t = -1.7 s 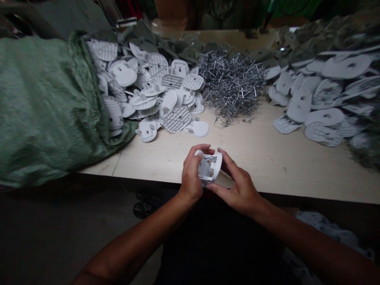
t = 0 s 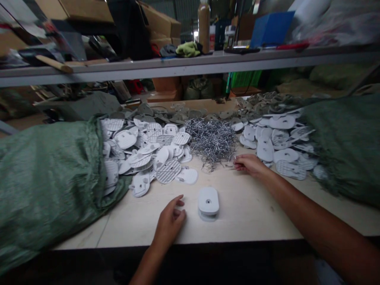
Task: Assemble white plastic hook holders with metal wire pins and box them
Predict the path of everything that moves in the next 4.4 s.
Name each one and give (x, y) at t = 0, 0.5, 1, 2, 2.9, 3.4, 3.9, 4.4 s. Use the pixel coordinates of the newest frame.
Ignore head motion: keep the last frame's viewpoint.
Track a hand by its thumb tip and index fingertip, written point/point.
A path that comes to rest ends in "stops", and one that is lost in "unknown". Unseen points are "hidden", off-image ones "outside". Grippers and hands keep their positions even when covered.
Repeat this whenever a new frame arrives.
white ribbed plastic base plate: (208, 211) (208, 211) (208, 211) (208, 211) (209, 199) (216, 193) stops
white plastic holder cover with hole: (208, 200) (208, 200) (208, 200) (208, 200) (208, 191) (216, 185) stops
bent metal wire spring pin: (230, 165) (224, 166) (228, 165) (214, 213) (190, 221) (206, 213) (220, 210) (221, 210)
left hand: (186, 210)/(185, 197) (182, 208)/(183, 204) (181, 209)/(184, 206) (209, 228)/(210, 221) (185, 225)/(183, 226) (204, 213)/(202, 216) (220, 213)/(218, 216) (220, 212)/(219, 215)
right hand: (232, 160)/(235, 159) (230, 157)/(231, 156) (233, 160)/(234, 158) (222, 228)/(215, 230) (217, 203)/(212, 196) (226, 205)/(224, 200) (223, 207)/(223, 203) (225, 206)/(225, 203)

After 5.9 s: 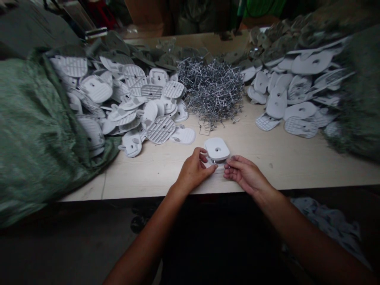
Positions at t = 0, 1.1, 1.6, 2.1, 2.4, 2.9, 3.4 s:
white ribbed plastic base plate: (217, 156) (219, 156) (221, 155) (217, 153) (223, 151) (255, 157) (278, 162)
white plastic holder cover with hole: (217, 148) (219, 147) (221, 148) (217, 144) (225, 144) (258, 152) (289, 159)
bent metal wire spring pin: (220, 166) (220, 159) (222, 158) (218, 155) hidden hidden hidden
left hand: (216, 167)/(208, 153) (211, 157)/(215, 149) (215, 156)/(216, 150) (210, 153)/(209, 145) (217, 155)/(221, 148) (198, 152)/(194, 148) (198, 154)/(192, 149)
right hand: (226, 162)/(231, 162) (229, 155)/(229, 146) (230, 155)/(226, 145) (229, 151)/(230, 139) (234, 151)/(226, 151) (262, 163)/(258, 159) (295, 167)/(279, 168)

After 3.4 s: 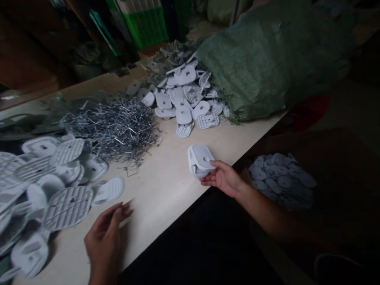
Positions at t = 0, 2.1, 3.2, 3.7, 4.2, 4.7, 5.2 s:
bent metal wire spring pin: hidden hidden hidden hidden (131, 132) (140, 169) (129, 181)
left hand: (125, 208)/(121, 205) (133, 199)/(126, 201) (119, 211)/(126, 207) (116, 216)/(124, 210) stops
right hand: (210, 162)/(203, 168) (225, 190)/(220, 189) (122, 149)/(126, 134) (126, 130)/(130, 126) (130, 134)/(130, 128) (141, 170)/(146, 168) (132, 180)/(138, 178)

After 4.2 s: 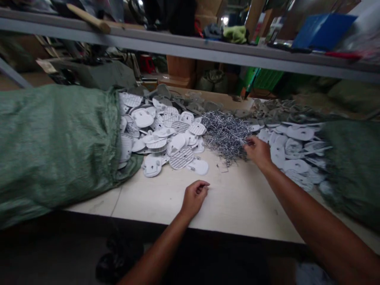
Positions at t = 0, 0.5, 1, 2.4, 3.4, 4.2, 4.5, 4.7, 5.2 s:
white ribbed plastic base plate: hidden hidden hidden (184, 173) (207, 201) (210, 207) (214, 210) (209, 211) (207, 205)
white plastic holder cover with hole: (271, 169) (271, 169) (271, 169) (271, 169) (271, 169) (275, 189) (275, 186) (279, 185) (263, 192)
bent metal wire spring pin: (244, 145) (226, 169) (223, 172) (234, 170) stops
left hand: (207, 188)/(210, 186) (208, 188)/(211, 186) (208, 188)/(210, 185) (177, 187)/(177, 188) (199, 183)/(212, 184) (205, 187)/(219, 187) (207, 186)/(223, 187) (204, 187)/(221, 188) (202, 184)/(212, 185)
right hand: (244, 145)/(245, 141) (227, 171)/(229, 171) (227, 173)/(228, 175) (217, 182)/(214, 185) (246, 178)/(248, 174) (284, 189)/(286, 192) (266, 191)/(277, 183) (275, 188)/(280, 183) (263, 192)/(273, 180)

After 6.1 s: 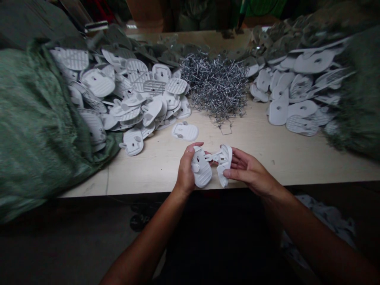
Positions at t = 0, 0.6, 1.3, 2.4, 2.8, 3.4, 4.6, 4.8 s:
white ribbed plastic base plate: (201, 167) (200, 167) (200, 167) (204, 163) (213, 155) stops
white plastic holder cover with hole: (224, 165) (219, 167) (212, 166) (205, 155) (213, 146) stops
bent metal wire spring pin: (226, 128) (226, 128) (226, 128) (224, 135) (244, 160) (224, 182) (212, 169) (212, 168)
left hand: (193, 147)/(202, 145) (191, 149)/(207, 143) (198, 154)/(206, 146) (200, 168)/(200, 147) (211, 159)/(213, 143) (222, 186)/(228, 187) (209, 168)/(208, 171) (209, 168)/(208, 171)
right hand: (223, 175)/(219, 149) (209, 190)/(221, 147) (204, 190)/(209, 148) (230, 132)/(230, 133) (247, 158)/(248, 157) (223, 172)/(224, 173) (217, 169)/(217, 167) (217, 168)/(217, 166)

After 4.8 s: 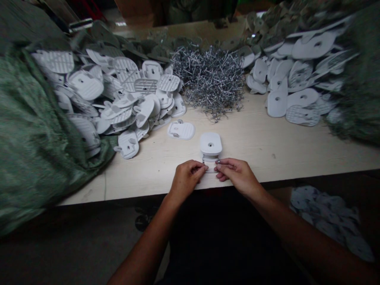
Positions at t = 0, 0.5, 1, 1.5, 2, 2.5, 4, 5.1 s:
white ribbed plastic base plate: (211, 153) (211, 153) (211, 153) (216, 155) (219, 154) (220, 153) (283, 154) hidden
white plastic holder cover with hole: (211, 143) (211, 143) (211, 143) (216, 146) (219, 145) (220, 145) (290, 146) hidden
bent metal wire spring pin: (210, 167) (211, 167) (212, 166) (216, 164) (220, 160) hidden hidden hidden
left hand: (207, 167)/(206, 170) (207, 167)/(203, 158) (211, 164)/(204, 158) (211, 161)/(213, 148) (209, 156)/(215, 149) (213, 156)/(216, 150) (214, 148)/(210, 143) (216, 149)/(212, 143)
right hand: (215, 166)/(215, 164) (215, 163)/(222, 161) (218, 161)/(226, 160) (221, 162)/(227, 160) (229, 157)/(234, 152) (231, 154)/(228, 145) (297, 155)/(290, 154) outside

